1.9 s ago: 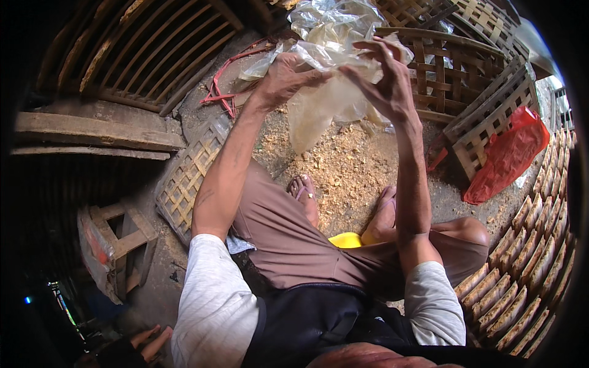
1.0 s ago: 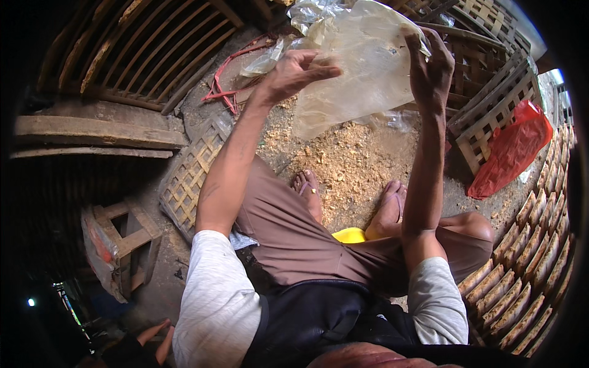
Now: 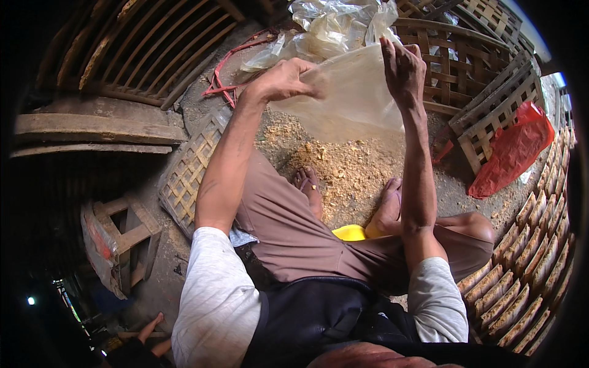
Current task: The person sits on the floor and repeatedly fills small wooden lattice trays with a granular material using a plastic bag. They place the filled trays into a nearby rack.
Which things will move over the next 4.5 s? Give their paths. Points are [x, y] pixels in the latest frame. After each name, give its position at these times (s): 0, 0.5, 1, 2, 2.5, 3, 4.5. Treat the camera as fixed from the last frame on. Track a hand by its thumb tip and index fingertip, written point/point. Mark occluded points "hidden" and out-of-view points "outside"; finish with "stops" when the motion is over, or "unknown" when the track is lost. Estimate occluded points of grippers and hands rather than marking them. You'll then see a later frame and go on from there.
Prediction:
translucent plastic sheet: [352, 94] [359, 89] [365, 99] [294, 85] [188, 198] [165, 205] [196, 178]
left hand: [321, 97]/[324, 86] [305, 77]/[304, 71] [331, 69]/[329, 60] [218, 114]/[220, 107] [163, 243]/[164, 237] [151, 250]/[152, 247] [220, 208]/[206, 206]
right hand: [382, 40]/[385, 49] [429, 39]/[426, 48] [405, 39]/[405, 43] [393, 62]/[390, 50] [270, 101]/[267, 97] [257, 140]/[262, 143] [304, 148]/[303, 151]

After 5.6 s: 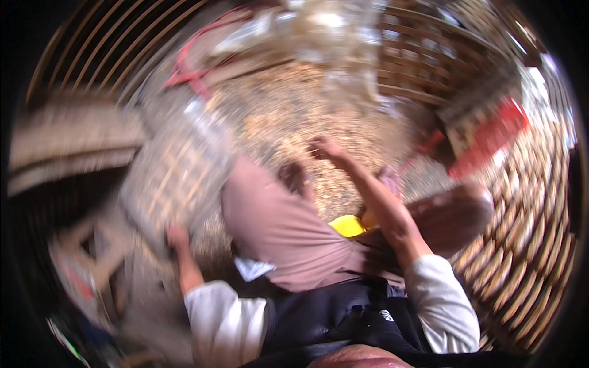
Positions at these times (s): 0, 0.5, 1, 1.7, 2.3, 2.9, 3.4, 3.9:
woven bamboo lattice tray: [483, 129] [483, 129] [483, 129] [490, 123] [462, 128] [478, 131] [512, 92] [414, 76]
left hand: [184, 216]/[178, 215] [178, 183]/[173, 182] [408, 124]/[403, 87] [354, 116]/[348, 94] [346, 121]/[339, 99] [349, 120]/[339, 98] [385, 91]/[363, 43] [330, 35]/[304, 16]
right hand: [316, 142]/[314, 144] [403, 75]/[403, 71] [449, 119]/[459, 128] [447, 114]/[464, 117] [438, 75]/[453, 97] [499, 88]/[481, 86] [519, 89]/[498, 57] [410, 70]/[359, 47]

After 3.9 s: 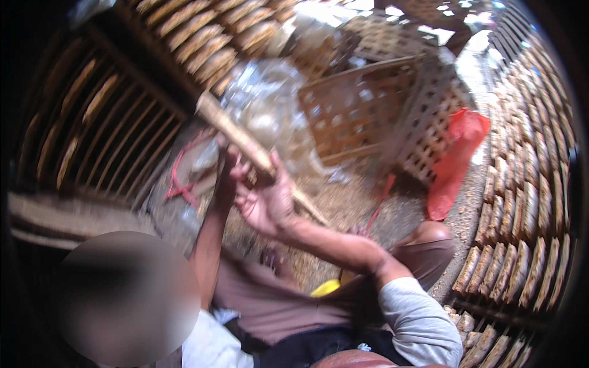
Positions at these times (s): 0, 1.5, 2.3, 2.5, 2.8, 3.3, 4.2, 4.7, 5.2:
woven bamboo lattice tray: [262, 158] [243, 154] [251, 154] [248, 154] [248, 155] [255, 159] [251, 158] stops
left hand: [226, 152]/[224, 136] [178, 140]/[193, 137] [176, 152]/[190, 144] [175, 156]/[187, 146] [174, 156]/[187, 148] [174, 153]/[190, 148] [164, 153]/[181, 148] stops
right hand: [276, 151]/[239, 153] [302, 133]/[307, 128] [315, 120]/[319, 114] [316, 117]/[320, 115] [314, 121]/[322, 111] [313, 126]/[320, 111] [310, 138]/[312, 127] [309, 138]/[311, 133] [310, 137]/[315, 124]

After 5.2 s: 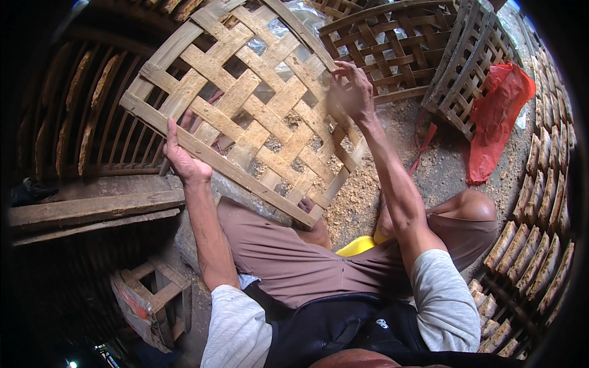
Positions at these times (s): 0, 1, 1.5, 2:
left hand: [166, 121]/[185, 110] [160, 123]/[183, 112] [155, 130]/[174, 115] [160, 128]/[173, 113]
right hand: [334, 78]/[337, 64] [351, 69]/[351, 59] [352, 77]/[350, 72] [338, 62]/[353, 60]

